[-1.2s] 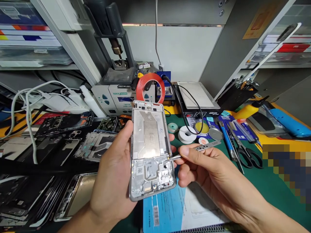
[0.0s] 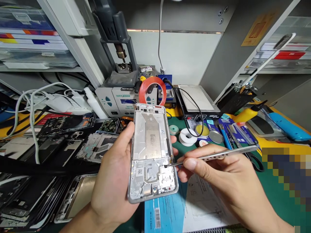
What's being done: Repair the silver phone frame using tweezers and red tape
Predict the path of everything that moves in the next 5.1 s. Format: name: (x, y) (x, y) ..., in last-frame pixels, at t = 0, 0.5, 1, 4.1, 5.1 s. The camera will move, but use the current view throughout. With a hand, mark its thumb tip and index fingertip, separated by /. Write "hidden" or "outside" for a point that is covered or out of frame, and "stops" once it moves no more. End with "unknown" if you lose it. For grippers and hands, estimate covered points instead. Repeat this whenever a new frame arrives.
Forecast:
silver phone frame: (152, 153) (153, 151) (152, 149) (138, 142) (180, 170)
perforated metal tweezers: (210, 157) (196, 151) (194, 151) (215, 140) (258, 132)
left hand: (139, 124)/(166, 128) (137, 124)/(171, 130) (135, 124)/(172, 134) (108, 127)/(147, 112) unknown
right hand: (184, 157)/(184, 160) (181, 150)/(184, 161) (180, 150)/(181, 158) (199, 136)/(200, 152) (237, 132)/(244, 162)

